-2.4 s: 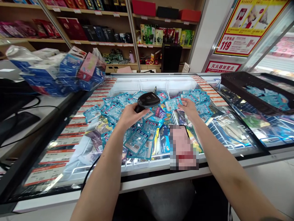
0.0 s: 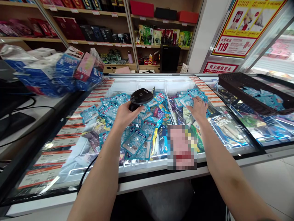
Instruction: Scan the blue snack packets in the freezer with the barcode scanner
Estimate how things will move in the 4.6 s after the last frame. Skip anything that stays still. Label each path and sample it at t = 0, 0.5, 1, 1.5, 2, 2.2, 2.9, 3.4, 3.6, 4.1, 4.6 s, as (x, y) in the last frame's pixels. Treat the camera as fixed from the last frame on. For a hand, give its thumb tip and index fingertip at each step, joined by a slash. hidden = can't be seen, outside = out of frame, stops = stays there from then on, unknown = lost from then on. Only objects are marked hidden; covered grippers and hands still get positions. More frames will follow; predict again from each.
black barcode scanner: (141, 98) (136, 96) (136, 97) (141, 99) (149, 104) (149, 104) (144, 99) (143, 99) (141, 98) (138, 97) (130, 94)
blue snack packet: (147, 129) (147, 129) (148, 129) (167, 104) (172, 100) (172, 100) (186, 99) (187, 99) (187, 99) (187, 99) hidden
left hand: (143, 107)/(139, 110) (138, 105)/(135, 108) (139, 106)/(136, 109) (145, 108)/(139, 111) (150, 114)/(144, 116) (151, 114)/(145, 116) (146, 109)/(141, 112) (145, 109)/(140, 111) (144, 108)/(139, 110) (141, 107)/(137, 109) (134, 104)/(131, 108)
right hand: (187, 104)/(192, 99) (164, 115)/(165, 116) (153, 128)/(158, 124) (172, 103)/(177, 104) (177, 100)/(182, 101) (178, 100)/(182, 101) (195, 96)/(194, 96) (186, 102)/(193, 98) (186, 104)/(193, 98) (184, 102)/(191, 97) (161, 119)/(158, 116)

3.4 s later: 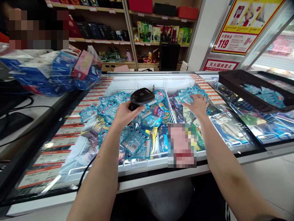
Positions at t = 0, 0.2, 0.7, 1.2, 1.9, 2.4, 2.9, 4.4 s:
black barcode scanner: (142, 97) (140, 96) (137, 95) (128, 92) (105, 106) (109, 121) (130, 116) (149, 98)
bunch of blue snack packets: (134, 141) (134, 141) (134, 141) (134, 141) (132, 144) (132, 148) (140, 137) (162, 112)
left hand: (144, 108)/(139, 110) (142, 107)/(138, 109) (140, 105)/(136, 108) (132, 103)/(130, 106) (112, 117)/(108, 121) (115, 134)/(108, 128) (128, 134)/(126, 121) (152, 109)/(147, 106)
right hand: (186, 101)/(193, 96) (186, 102)/(193, 96) (184, 101)/(190, 95) (160, 118)/(157, 115) (151, 148)/(143, 124) (144, 155)/(136, 134) (146, 141)/(145, 124) (180, 103)/(177, 98)

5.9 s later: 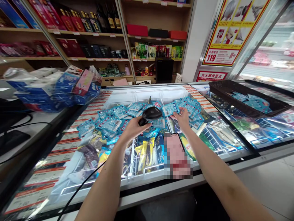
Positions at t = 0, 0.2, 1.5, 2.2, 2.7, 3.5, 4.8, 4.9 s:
black barcode scanner: (151, 114) (152, 115) (143, 110) (144, 112) (145, 112) (150, 116) (143, 111) (142, 111)
blue snack packet: (171, 109) (172, 108) (182, 105) (182, 106) hidden hidden hidden hidden
blue snack packet: hidden hidden hidden (162, 120) (170, 114) (171, 107) (173, 113) (173, 113)
left hand: (153, 124)/(148, 123) (153, 125)/(149, 125) (146, 120)/(141, 121) (146, 121)/(142, 121) (146, 121)/(142, 121) (151, 126)/(147, 126) (146, 121)/(141, 122) (145, 121)/(140, 122)
right hand: (173, 112)/(180, 109) (174, 112)/(181, 109) (183, 109)/(187, 105) (162, 124)/(161, 115) (172, 110)/(175, 111) (173, 110)/(179, 112) (177, 110)/(178, 109) (172, 112)/(172, 113)

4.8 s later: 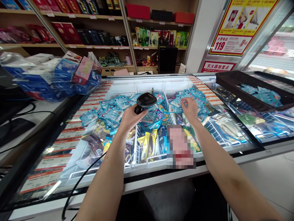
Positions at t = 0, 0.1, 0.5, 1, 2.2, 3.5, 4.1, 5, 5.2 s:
blue snack packet: (152, 117) (152, 117) (152, 117) (153, 117) (168, 101) (174, 97) (181, 98) stops
right hand: (181, 101)/(181, 101) (176, 103)/(175, 104) (155, 115)/(159, 113) (158, 114)/(162, 114) (175, 100)/(178, 102) (180, 98)/(183, 99) (185, 101)/(187, 98) (161, 118)/(160, 113) (161, 119)/(159, 109)

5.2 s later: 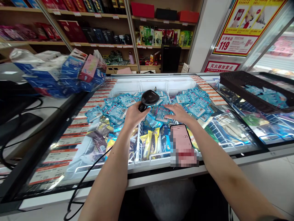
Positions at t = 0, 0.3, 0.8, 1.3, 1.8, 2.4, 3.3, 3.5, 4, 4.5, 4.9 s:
black barcode scanner: (149, 98) (150, 99) (158, 106) (159, 107) (159, 107) (159, 107) (151, 100) (148, 98) stops
blue snack packet: (163, 113) (169, 108) (176, 102) (176, 102) (176, 101) (176, 101) (185, 98) (187, 99) (185, 98) hidden hidden
blue snack packet: hidden hidden hidden hidden hidden hidden hidden hidden hidden (165, 101) (175, 100)
left hand: (150, 108)/(146, 108) (152, 109)/(148, 109) (159, 117)/(154, 115) (160, 117)/(156, 116) (160, 118)/(155, 117) (160, 118)/(156, 116) (154, 111)/(149, 111) (151, 109)/(146, 109) stops
right hand: (164, 117)/(162, 107) (171, 108)/(171, 101) (179, 101)/(181, 100) (179, 100)/(180, 99) (178, 100)/(179, 99) (179, 99)/(180, 98) (190, 95)/(193, 92) (193, 95)/(193, 92) (184, 100)/(188, 95) (171, 110)/(166, 107) (179, 101)/(177, 98)

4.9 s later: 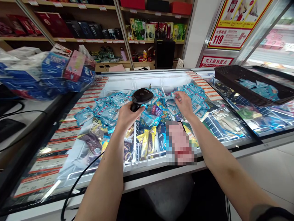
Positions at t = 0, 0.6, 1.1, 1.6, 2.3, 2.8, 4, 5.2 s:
black barcode scanner: (142, 98) (143, 98) (151, 105) (151, 105) (140, 98) (135, 95) (129, 94) (147, 101)
blue snack packet: (170, 97) (173, 97) (172, 97) (173, 96) (187, 93) (184, 91) hidden hidden
blue snack packet: hidden hidden hidden hidden hidden hidden (144, 102) (170, 95)
left hand: (145, 108)/(140, 109) (146, 109)/(141, 109) (152, 117)/(147, 117) (152, 117)/(147, 116) (142, 108)/(138, 109) (139, 106)/(134, 107) (134, 104)/(131, 106) (149, 112)/(143, 112)
right hand: (175, 98)/(172, 96) (177, 96)/(177, 94) (176, 96)/(178, 92) (178, 95)/(180, 92) (189, 95)/(193, 90) (176, 97)/(174, 96) (146, 107)/(147, 94) (172, 97)/(176, 97)

